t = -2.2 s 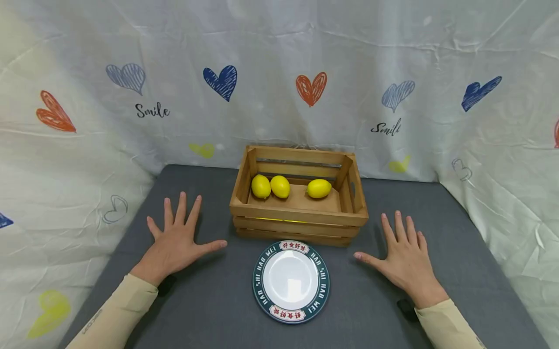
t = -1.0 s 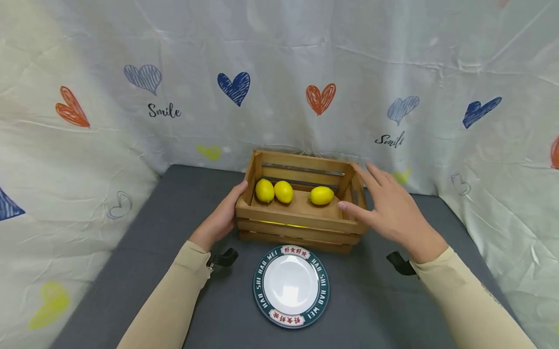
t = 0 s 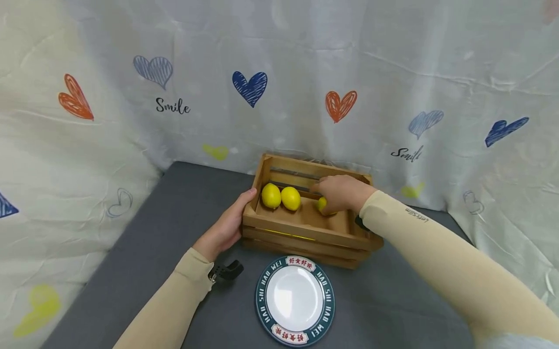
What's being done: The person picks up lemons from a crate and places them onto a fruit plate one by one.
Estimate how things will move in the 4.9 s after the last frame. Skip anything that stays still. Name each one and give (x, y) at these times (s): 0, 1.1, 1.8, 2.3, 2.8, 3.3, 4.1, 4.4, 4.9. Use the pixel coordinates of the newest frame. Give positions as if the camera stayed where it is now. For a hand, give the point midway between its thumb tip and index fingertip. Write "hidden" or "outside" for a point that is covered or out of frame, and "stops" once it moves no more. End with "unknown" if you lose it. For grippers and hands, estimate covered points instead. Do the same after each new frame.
yellow lemon: (325, 205) (330, 211) (326, 203) (335, 211) (307, 253) (287, 274) (284, 273) (283, 276) (286, 272)
right hand: (314, 201) (324, 212) (320, 206) (325, 217) (300, 257) (284, 275) (280, 274) (280, 271) (284, 214)

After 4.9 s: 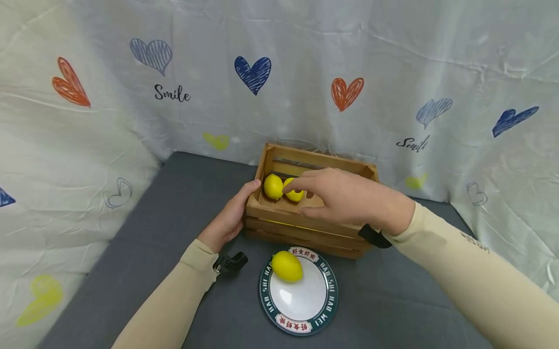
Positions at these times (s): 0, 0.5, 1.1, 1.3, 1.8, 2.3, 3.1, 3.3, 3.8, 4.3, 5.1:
yellow lemon: hidden hidden hidden hidden hidden (292, 203) (345, 210) (347, 225) (337, 267) (325, 274) (319, 274)
right hand: (290, 206) (289, 199) (277, 210) (275, 210) (273, 216) (288, 207) (337, 215) (340, 230) (332, 271) (324, 276) (317, 276)

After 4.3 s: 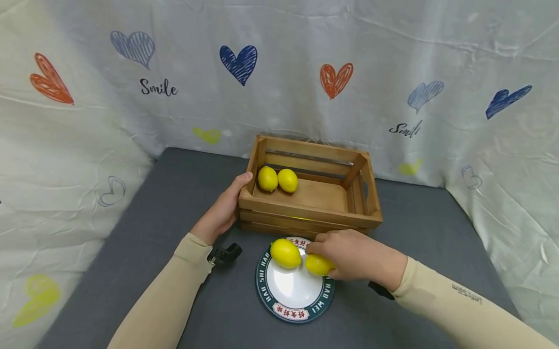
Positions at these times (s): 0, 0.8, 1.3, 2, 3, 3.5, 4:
right hand: (318, 266) (311, 266) (312, 262) (299, 203) (297, 209) (294, 215) (300, 203)

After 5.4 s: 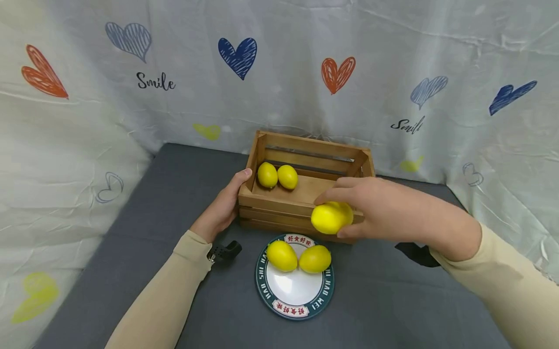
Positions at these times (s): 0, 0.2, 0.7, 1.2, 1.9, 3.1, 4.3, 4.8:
yellow lemon: (332, 217) (322, 240) (292, 292) (283, 296) (282, 287) stops
yellow lemon: (287, 176) (287, 176) (287, 176) (287, 176) (287, 176) (285, 178) (284, 183) (307, 175)
right hand: (324, 225) (314, 248) (288, 296) (280, 303) (288, 249) (277, 175) (279, 186) (299, 180)

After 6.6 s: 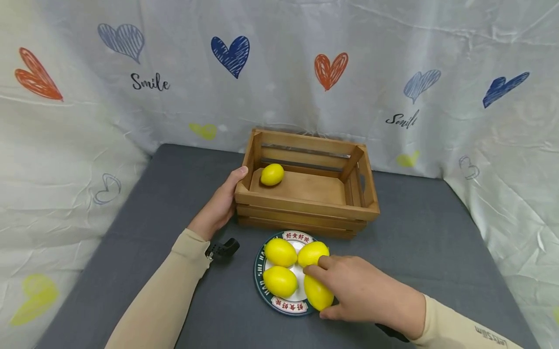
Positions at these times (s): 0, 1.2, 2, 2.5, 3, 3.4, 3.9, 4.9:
yellow lemon: (319, 290) (305, 293) (312, 289) stops
yellow lemon: (272, 174) (272, 174) (272, 174) (272, 174) (272, 174) (271, 177) (269, 179) (284, 180)
right hand: (312, 296) (296, 297) (303, 251) (290, 193) (274, 171) (264, 171) (263, 178) (278, 183)

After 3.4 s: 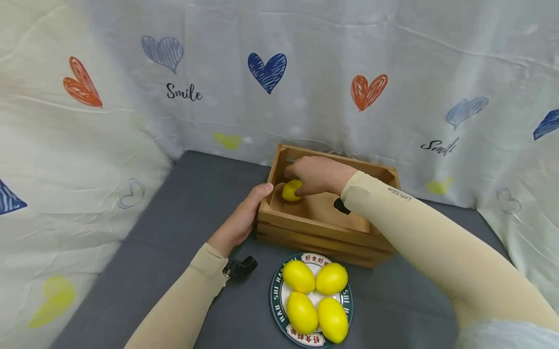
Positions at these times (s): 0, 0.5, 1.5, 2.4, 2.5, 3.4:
yellow lemon: (293, 191) (290, 192) (306, 196) (369, 239) (371, 251) (351, 291)
right hand: (288, 186) (286, 193) (302, 200) (361, 245) (362, 257) (345, 297)

